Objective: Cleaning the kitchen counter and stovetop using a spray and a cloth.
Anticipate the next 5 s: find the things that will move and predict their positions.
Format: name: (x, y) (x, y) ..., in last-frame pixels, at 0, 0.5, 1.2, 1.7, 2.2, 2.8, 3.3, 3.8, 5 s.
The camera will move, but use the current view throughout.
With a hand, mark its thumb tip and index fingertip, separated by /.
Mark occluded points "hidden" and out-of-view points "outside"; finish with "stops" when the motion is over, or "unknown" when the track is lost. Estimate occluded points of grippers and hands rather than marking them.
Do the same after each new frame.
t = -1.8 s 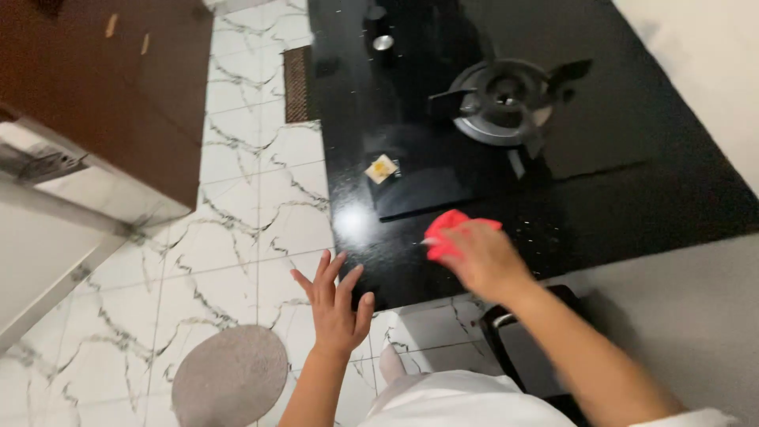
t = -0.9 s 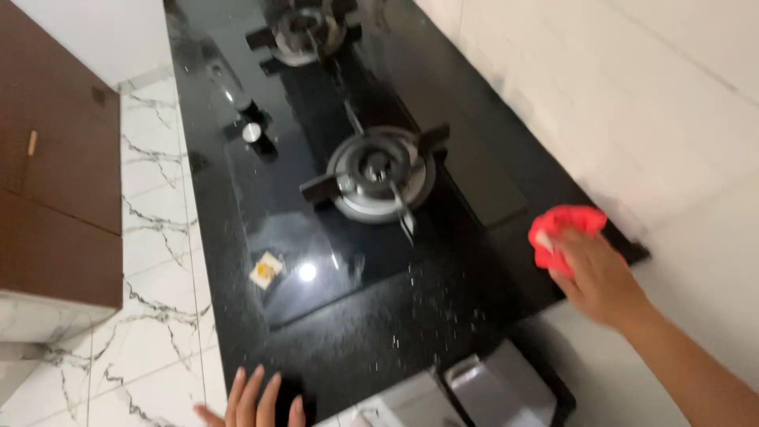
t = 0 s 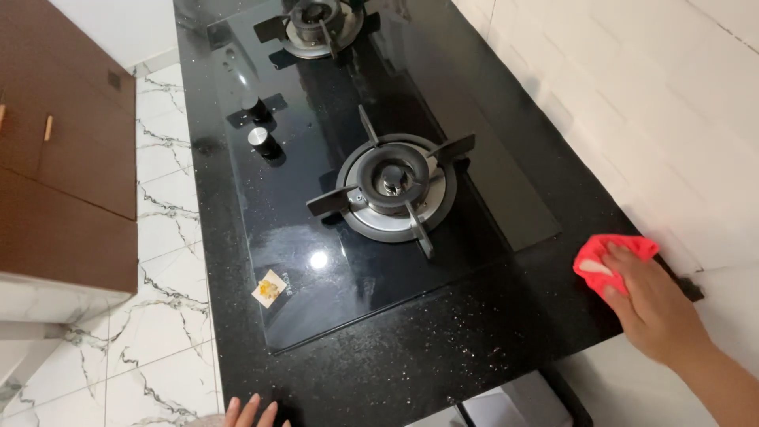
red cleaning cloth: (611, 261) (552, 149) (278, 403) (253, 381) (287, 342) (177, 153) (316, 10) (557, 165) (595, 148)
left hand: (284, 418)/(275, 407) (284, 414)/(274, 400) outside outside (57, 382)/(61, 365) (115, 209)/(109, 198) (194, 75)/(196, 56) (242, 74)/(248, 51) (259, 101)/(267, 95)
right hand: (604, 280)/(603, 245) (546, 175)/(550, 144) outside/(285, 407) (254, 401)/(254, 371) (273, 373)/(282, 331) (179, 173)/(180, 145) outside (539, 134)/(558, 145) (577, 120)/(596, 128)

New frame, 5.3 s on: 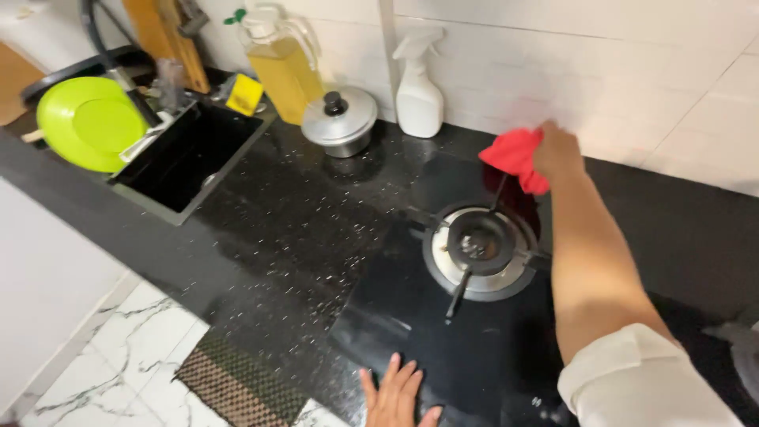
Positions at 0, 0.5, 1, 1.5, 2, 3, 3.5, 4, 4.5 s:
red cleaning cloth: (518, 158) (640, 185) (608, 170) (486, 145) (519, 140) (431, 179) (434, 141) (325, 163) (395, 252)
left hand: (438, 408)/(413, 374) (431, 396)/(418, 351) (249, 310)/(243, 288) (284, 321)/(283, 305) (288, 331)/(286, 312) (263, 324)/(259, 298) (264, 327)/(258, 301) (252, 323)/(240, 288) (257, 322)/(252, 282)
right hand: (549, 143)/(542, 126) (580, 163)/(571, 146) (604, 189)/(597, 170) (515, 132)/(526, 136) (478, 144)/(481, 140) (415, 185)/(427, 181) (413, 149)/(419, 145) (336, 159)/(332, 122) (363, 258)/(393, 238)

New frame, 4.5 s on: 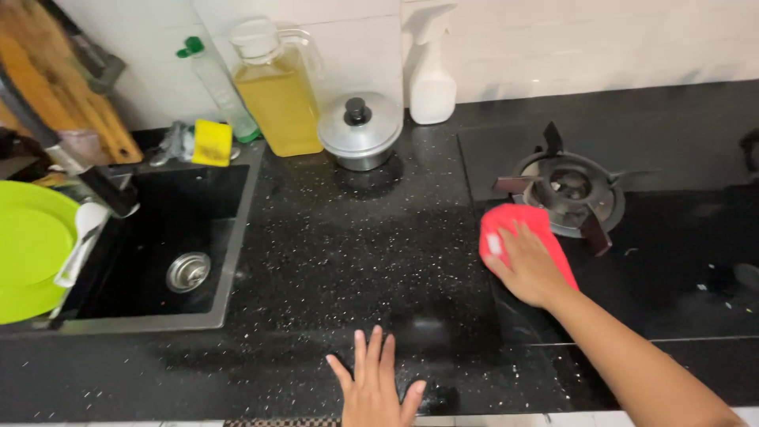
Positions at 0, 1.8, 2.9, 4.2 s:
red cleaning cloth: (519, 240) (476, 201) (557, 327) (673, 298)
left hand: (421, 383)/(384, 342) outside (388, 358)/(370, 340) (389, 359)/(375, 344)
right hand: (488, 259)/(501, 228) (438, 225)/(444, 226) (552, 350)/(545, 333) (607, 304)/(630, 288)

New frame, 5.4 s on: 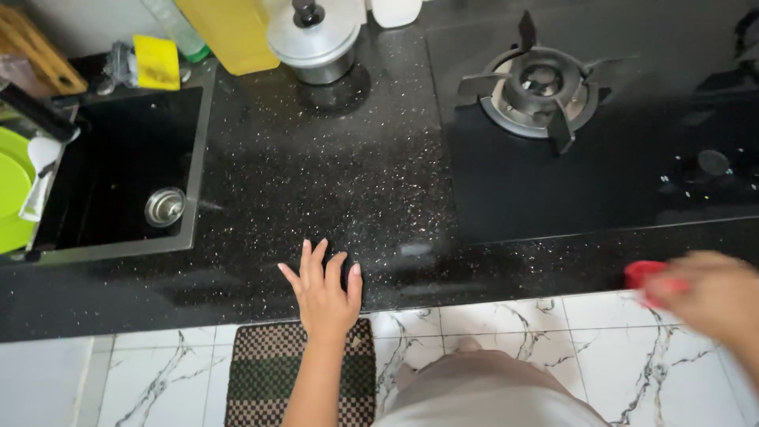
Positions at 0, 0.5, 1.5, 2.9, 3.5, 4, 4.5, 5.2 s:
red cleaning cloth: (652, 282) (539, 204) (524, 187) (643, 126) (647, 92) (575, 41) (662, 98) (660, 96)
left hand: (356, 267)/(343, 254) (357, 270)/(345, 257) (359, 273)/(348, 261) (447, 269)/(429, 261) (455, 273)/(436, 266) (452, 280)/(431, 273) (451, 280)/(431, 276) (452, 273)/(431, 268)
right hand: (626, 293)/(634, 293) (510, 212)/(522, 197) (486, 220)/(491, 192) (650, 150)/(623, 138) (653, 126)/(618, 101) (601, 62)/(567, 64) (669, 137)/(632, 108) (657, 124)/(637, 90)

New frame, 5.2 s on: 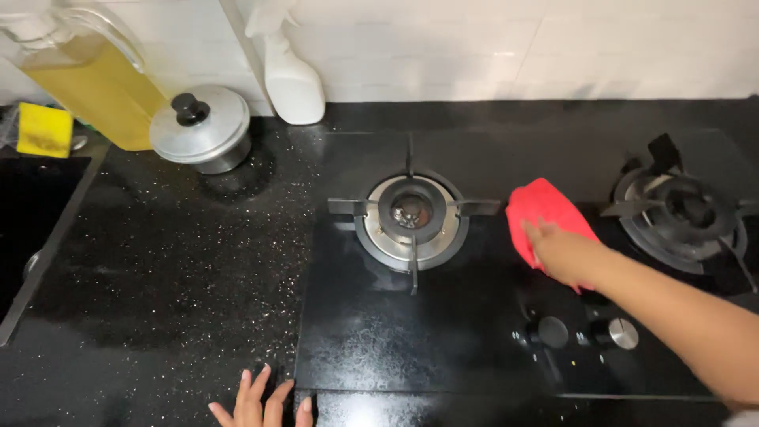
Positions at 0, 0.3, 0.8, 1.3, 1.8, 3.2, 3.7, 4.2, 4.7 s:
red cleaning cloth: (547, 225) (494, 138) (474, 141) (540, 157) (378, 149) (348, 300) (484, 423) (412, 326) (341, 301)
left hand: (302, 393)/(285, 383) (305, 399)/(284, 387) (307, 396)/(286, 384) (308, 398)/(282, 375) (241, 416)/(215, 392) (210, 396)/(196, 371) (204, 388)/(194, 373) (205, 391)/(196, 379) (200, 394)/(194, 386)
right hand: (544, 252)/(528, 215) (492, 165)/(479, 153) (474, 167)/(456, 156) (527, 138)/(531, 119) (374, 169)/(382, 155) (309, 301)/(321, 274) (477, 394)/(484, 372) (382, 325)/(409, 300) (297, 323)/(306, 285)

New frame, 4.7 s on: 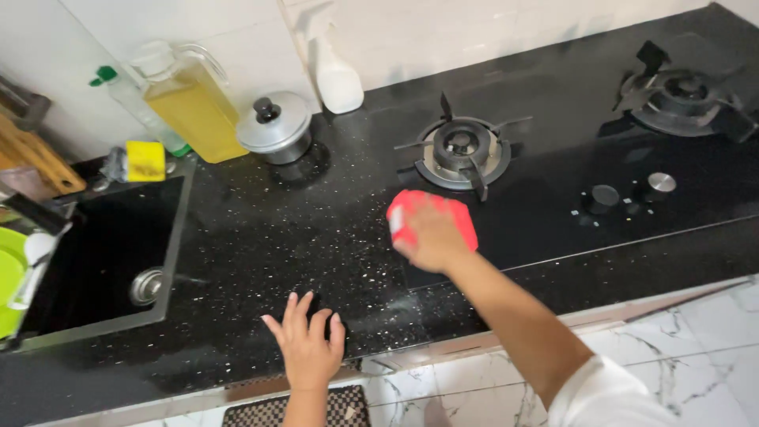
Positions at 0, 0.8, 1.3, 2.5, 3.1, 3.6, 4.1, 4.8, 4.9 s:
red cleaning cloth: (431, 221) (515, 190) (515, 185) (426, 277) (442, 193) (461, 208) (467, 269) (492, 124) (508, 130)
left hand: (334, 318)/(328, 313) (334, 326)/(326, 318) (331, 327)/(323, 322) (328, 321)/(322, 317) (325, 325)/(318, 320) (323, 324)/(317, 319) (350, 320)/(336, 309) (427, 307)/(407, 290) (427, 304)/(406, 288)
right hand: (398, 248)/(398, 216) (499, 196)/(499, 181) (499, 193)/(498, 178) (431, 290)/(414, 278) (418, 210)/(416, 191) (434, 222)/(429, 200) (465, 297)/(437, 286) (485, 129)/(471, 118) (495, 133)/(479, 127)

